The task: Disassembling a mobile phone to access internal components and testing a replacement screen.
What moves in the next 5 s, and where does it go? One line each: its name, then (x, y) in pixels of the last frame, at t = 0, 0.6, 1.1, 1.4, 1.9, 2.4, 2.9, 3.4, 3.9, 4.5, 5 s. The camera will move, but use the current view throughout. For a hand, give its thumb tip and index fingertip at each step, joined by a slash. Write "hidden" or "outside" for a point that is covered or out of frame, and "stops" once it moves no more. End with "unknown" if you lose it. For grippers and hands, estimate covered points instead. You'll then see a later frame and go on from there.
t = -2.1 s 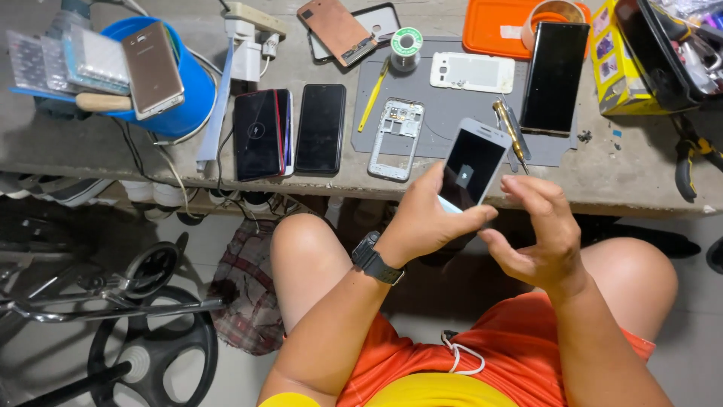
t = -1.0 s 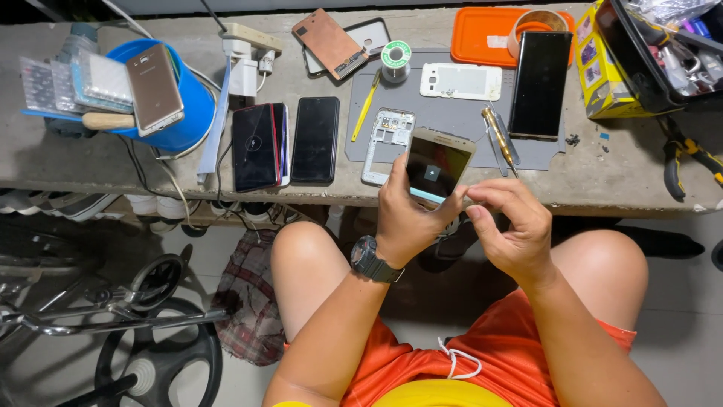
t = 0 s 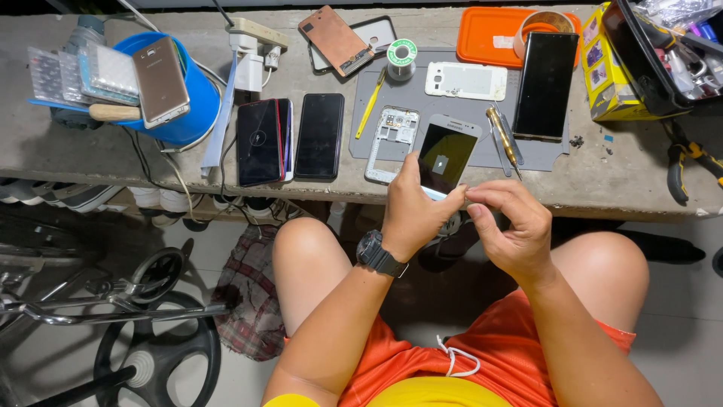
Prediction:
white Samsung smartphone with lit screen: (444, 158) (445, 158) (444, 157) (438, 155) (419, 152) (420, 156) (448, 165) (458, 169) (440, 173) (440, 175) (469, 179)
left hand: (462, 188)/(432, 156) (462, 188)/(431, 155) (462, 188)/(432, 155) (457, 185)/(429, 161) (446, 181)/(428, 176) (445, 188)/(437, 169) (470, 200)/(452, 178) (480, 203)/(460, 173) (464, 205)/(445, 175) (469, 206)/(451, 187) (493, 217)/(479, 189)
right hand: (474, 199)/(469, 193) (473, 198)/(469, 193) (472, 196)/(468, 192) (469, 194)/(464, 189) (468, 184)/(462, 181) (469, 190)/(463, 187) (497, 197)/(492, 193) (498, 190)/(489, 185) (473, 181)/(466, 179) (474, 183)/(465, 178) (500, 186)/(493, 183)

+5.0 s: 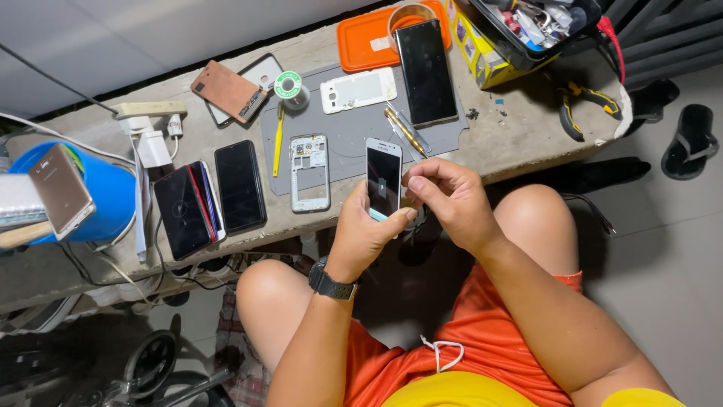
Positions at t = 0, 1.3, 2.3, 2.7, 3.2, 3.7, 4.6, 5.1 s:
white Samsung smartphone with lit screen: (383, 181) (361, 188) (395, 181) (387, 188) (387, 201) (386, 193) (390, 185) (399, 183)
left hand: (415, 209)/(397, 186) (394, 214)/(373, 194) (419, 209)/(395, 181) (404, 215)/(380, 183) (406, 219)/(368, 180) (404, 217)/(375, 181) (412, 211)/(389, 186) (420, 210)/(398, 182)
right hand: (412, 179)/(406, 177) (384, 186)/(381, 186) (421, 178)/(416, 175) (414, 186)/(412, 186) (413, 199)/(409, 193) (415, 193)/(415, 194) (417, 183)/(414, 183) (425, 181)/(421, 179)

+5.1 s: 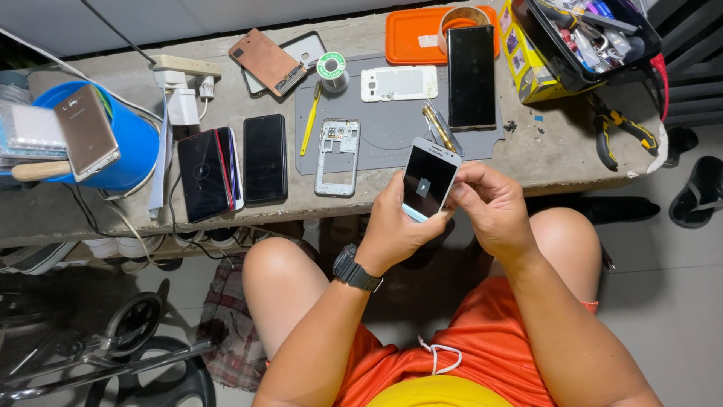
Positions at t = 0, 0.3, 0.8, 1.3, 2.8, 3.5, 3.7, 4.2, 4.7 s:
white Samsung smartphone with lit screen: (428, 182) (421, 182) (407, 186) (391, 190) (426, 183) (411, 181) stops
left hand: (446, 211)/(428, 181) (440, 212)/(422, 182) (431, 211)/(411, 186) (411, 215)/(392, 189) (448, 213)/(427, 189) (437, 211)/(424, 190) (433, 209)/(422, 187) (428, 213)/(413, 191) (430, 214)/(414, 193)
right hand: (454, 185)/(450, 182) (448, 185)/(444, 182) (433, 190)/(427, 187) (418, 192)/(413, 191) (451, 188)/(447, 185) (436, 178)/(430, 178) (431, 179)/(425, 179) stops

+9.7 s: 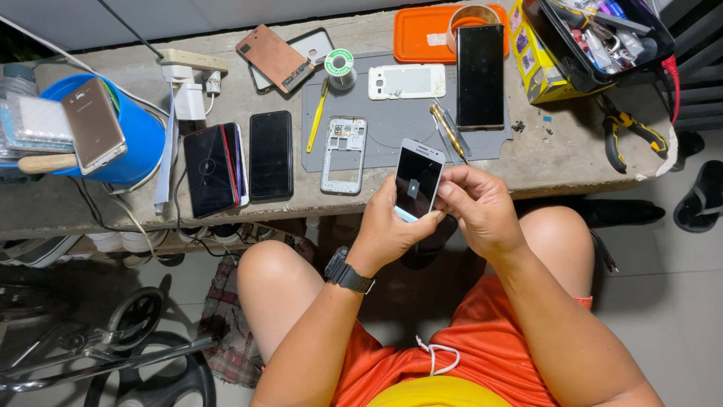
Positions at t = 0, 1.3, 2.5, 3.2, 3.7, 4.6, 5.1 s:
left hand: (439, 214)/(419, 192) (439, 212)/(421, 194) (443, 216)/(434, 203) (440, 219)/(430, 203) stops

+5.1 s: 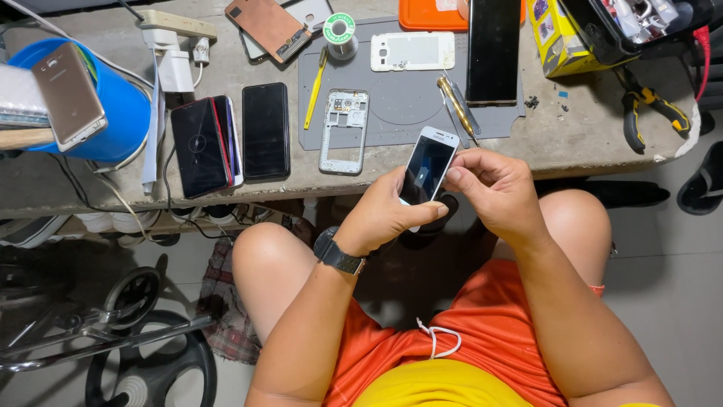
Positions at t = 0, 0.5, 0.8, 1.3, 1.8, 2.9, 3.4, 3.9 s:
white Samsung smartphone with lit screen: (426, 171) (426, 172) (427, 172) (430, 173) (441, 184) (434, 178) (426, 176) (420, 176)
left hand: (447, 207)/(434, 188) (445, 209)/(432, 190) (445, 209)/(430, 189) (441, 215)/(425, 188) (444, 225)/(437, 185) (441, 220)/(432, 180) (435, 217)/(417, 184) (429, 214)/(411, 185)
right hand: (446, 170)/(444, 172) (444, 173)/(443, 174) (446, 173)/(445, 175) (455, 178)/(452, 180) (466, 194)/(470, 196) (457, 182)/(456, 186) (447, 177)/(446, 184) (441, 175)/(438, 182)

